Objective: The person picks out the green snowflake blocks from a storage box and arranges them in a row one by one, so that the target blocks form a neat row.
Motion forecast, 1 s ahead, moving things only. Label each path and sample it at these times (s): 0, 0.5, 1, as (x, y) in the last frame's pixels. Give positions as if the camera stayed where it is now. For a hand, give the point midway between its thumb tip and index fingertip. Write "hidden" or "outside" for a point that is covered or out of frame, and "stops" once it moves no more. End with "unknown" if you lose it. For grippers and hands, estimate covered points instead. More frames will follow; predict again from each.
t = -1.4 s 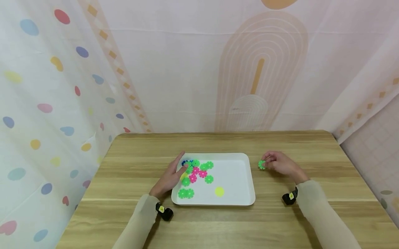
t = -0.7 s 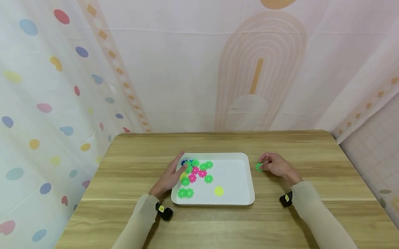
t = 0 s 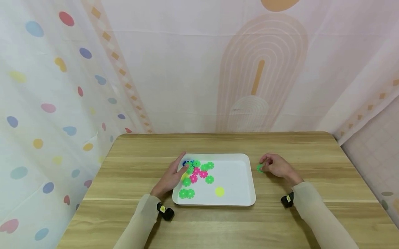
right hand: (250, 166) (233, 157) (207, 164)

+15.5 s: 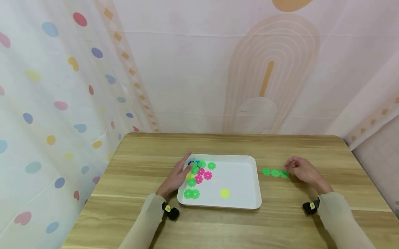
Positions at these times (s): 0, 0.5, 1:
right hand: (274, 167) (255, 157) (224, 159)

